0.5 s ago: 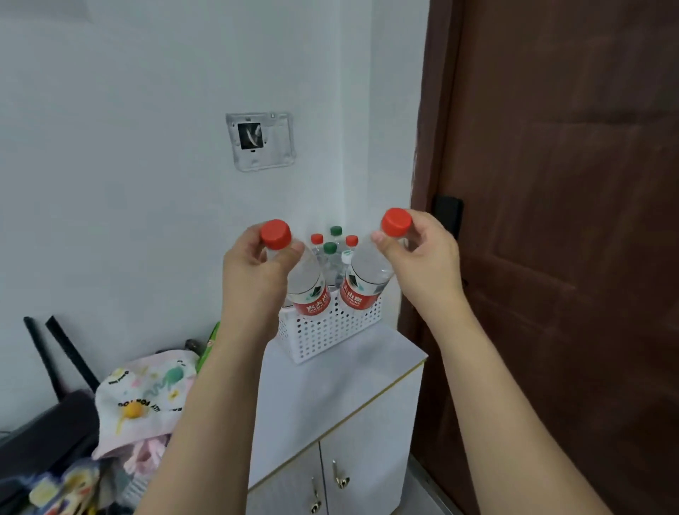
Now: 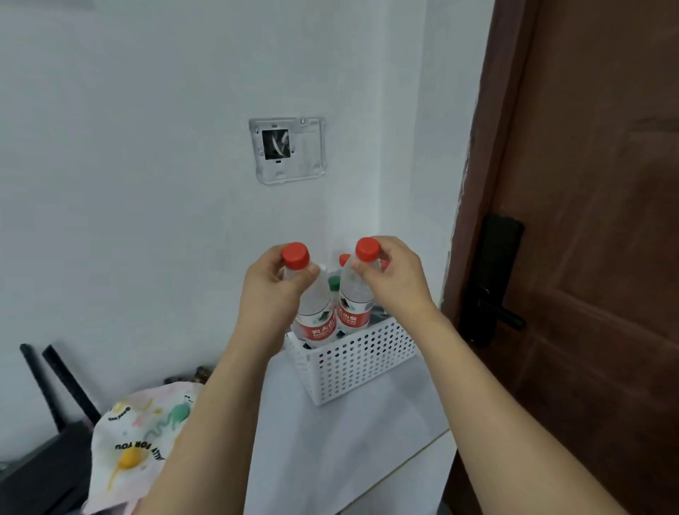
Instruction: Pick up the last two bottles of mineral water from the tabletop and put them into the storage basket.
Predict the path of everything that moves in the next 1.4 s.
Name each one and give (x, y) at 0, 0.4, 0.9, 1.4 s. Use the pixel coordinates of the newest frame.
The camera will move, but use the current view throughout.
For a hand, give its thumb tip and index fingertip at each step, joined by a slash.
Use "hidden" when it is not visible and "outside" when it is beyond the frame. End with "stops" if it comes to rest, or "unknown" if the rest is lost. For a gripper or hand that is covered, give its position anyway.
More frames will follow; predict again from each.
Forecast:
red-capped mineral water bottle: (310, 301) (315, 311) (316, 328) (318, 333)
red-capped mineral water bottle: (358, 290) (354, 303) (350, 321) (347, 322)
left hand: (317, 265)/(311, 251) (324, 284)/(320, 279) (324, 307)/(319, 304) (330, 315)/(320, 311)
right hand: (351, 260)/(356, 245) (341, 279)/(347, 274) (341, 307)/(349, 301) (339, 312)/(345, 301)

